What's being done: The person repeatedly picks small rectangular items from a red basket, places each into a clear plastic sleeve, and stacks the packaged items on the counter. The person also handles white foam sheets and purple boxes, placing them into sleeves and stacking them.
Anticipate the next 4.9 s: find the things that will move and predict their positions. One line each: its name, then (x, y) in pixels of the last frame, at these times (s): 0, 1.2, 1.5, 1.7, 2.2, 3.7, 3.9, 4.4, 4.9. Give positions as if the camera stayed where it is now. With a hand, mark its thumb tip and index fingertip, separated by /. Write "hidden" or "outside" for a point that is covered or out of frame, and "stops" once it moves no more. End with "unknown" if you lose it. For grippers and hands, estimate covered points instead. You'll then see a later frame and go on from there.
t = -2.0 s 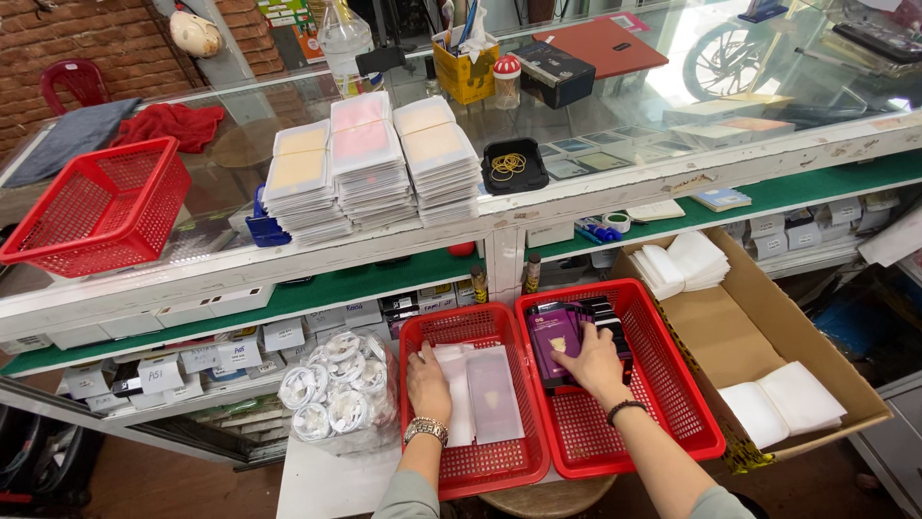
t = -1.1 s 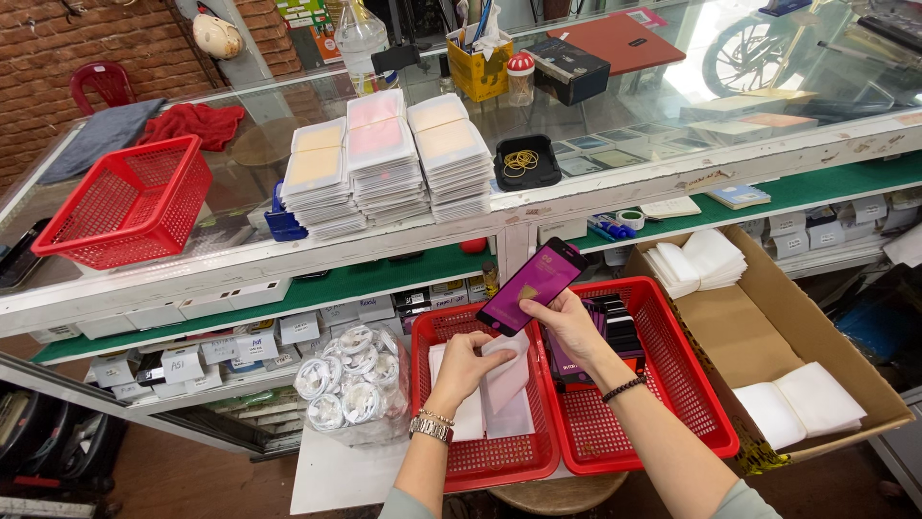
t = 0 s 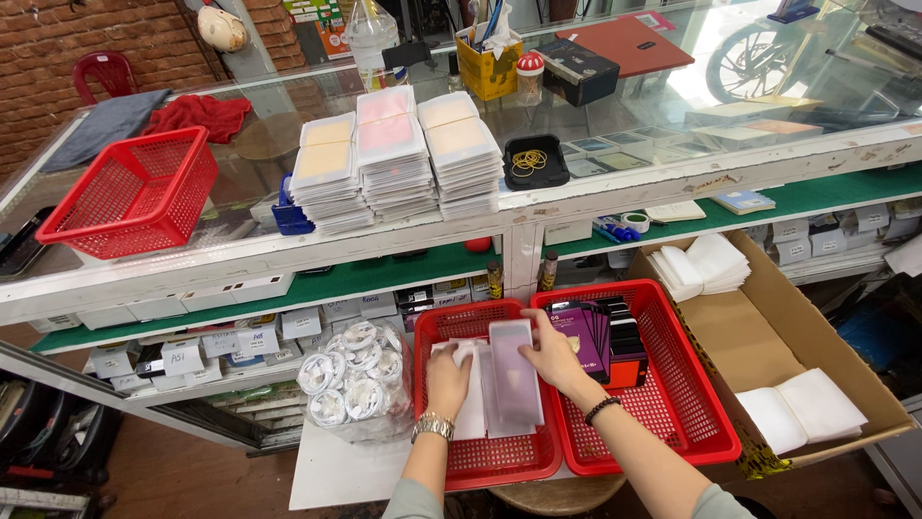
purple screen protector: (516, 372) (502, 397) hidden hidden hidden hidden hidden hidden hidden
translucent white sleeve: (516, 373) (509, 412) (509, 412) (509, 412) (509, 412) hidden hidden hidden hidden
purple screen protector: (575, 342) (544, 308) (528, 327) (512, 339) (548, 285) (490, 376) (519, 368) (506, 394) hidden
translucent white sleeve: (465, 392) (459, 385) (476, 383) (492, 373) (493, 370) (487, 376) (515, 367) (506, 403) (506, 403)
purple screen protector: hidden hidden (580, 341) (580, 341) (580, 341) (580, 341) (580, 341) (576, 340) (573, 296)
translucent white sleeve: hidden hidden hidden hidden hidden hidden (471, 394) (462, 385) (482, 354)
left hand: (475, 348)/(457, 338) (470, 392)/(445, 359) (476, 372)/(456, 358) (483, 353)/(459, 340) (499, 364)/(498, 359) (482, 328)/(487, 330) (476, 337)/(462, 332) (477, 395)/(435, 347) (478, 335)/(480, 335)
right hand: (519, 350)/(523, 313) (538, 314)/(541, 301) (529, 325)/(527, 314) (514, 337)/(510, 326) (550, 298)/(556, 273) (500, 350)/(490, 317) (520, 349)/(526, 305) (564, 352)/(604, 316) (575, 298)/(581, 290)

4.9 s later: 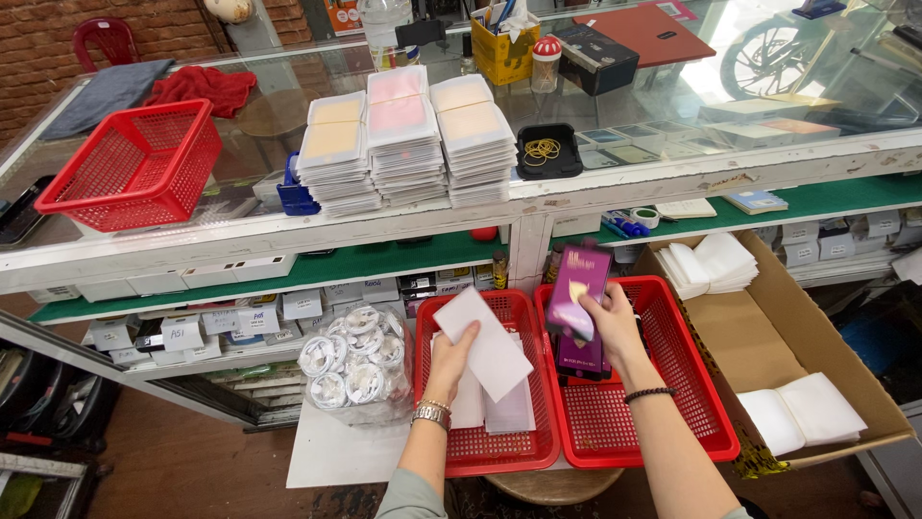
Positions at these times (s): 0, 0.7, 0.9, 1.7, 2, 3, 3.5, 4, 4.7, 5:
purple screen protector: (578, 290) (528, 268) (539, 256) (523, 280) (513, 292) (505, 383) (505, 383) (505, 383) hidden hidden
translucent white sleeve: (483, 343) (499, 372) (495, 368) (490, 360) (488, 366) (506, 384) (506, 384) (506, 384) hidden hidden
purple screen protector: (582, 347) (582, 347) (582, 347) (582, 347) (582, 347) (580, 336) (600, 311) (516, 273) (501, 303) (500, 358)
translucent white sleeve: hidden hidden hidden hidden hidden (462, 376) (479, 343) (496, 349) (490, 366) (500, 358)
left hand: (479, 324)/(481, 324) (497, 331)/(504, 331) (503, 338)/(505, 331) (493, 332)/(497, 326) (494, 335)/(498, 332) (473, 379)/(449, 334) (473, 336)/(467, 331) (511, 344)/(499, 327) (502, 332)/(503, 331) (480, 312)/(478, 313)
right hand: (578, 292)/(585, 284) (528, 281)/(532, 262) (539, 271)/(541, 254) (525, 293)/(526, 271) (530, 268)/(532, 241) (567, 336)/(611, 307) (594, 301)/(607, 295) (524, 277)/(522, 256) (521, 277)/(515, 260) (510, 330)/(506, 307)

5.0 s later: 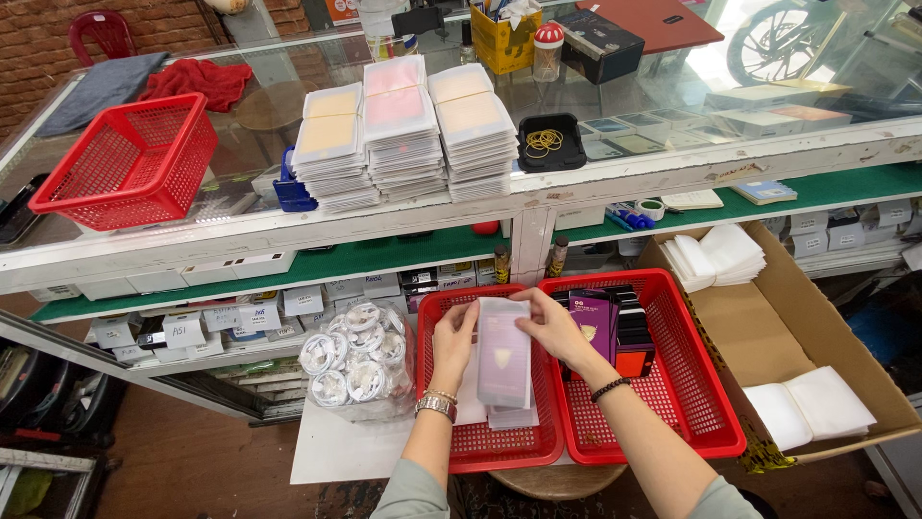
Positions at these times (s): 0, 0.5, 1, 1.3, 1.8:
purple screen protector: (503, 353) (508, 384) stops
translucent white sleeve: (503, 353) (508, 384) stops
purple screen protector: (591, 332) (588, 327) (588, 306) (534, 314) (533, 254)
translucent white sleeve: (467, 386) (465, 373) (489, 365) (493, 322) (505, 342)
left hand: (482, 307)/(480, 308) (468, 374)/(452, 333) (482, 350)/(469, 335) (496, 311)/(481, 289) (517, 329)/(511, 319)
right hand: (513, 325)/(509, 302) (577, 335)/(621, 299) (583, 304)/(588, 293) (533, 314)/(528, 296) (538, 260)/(538, 243)

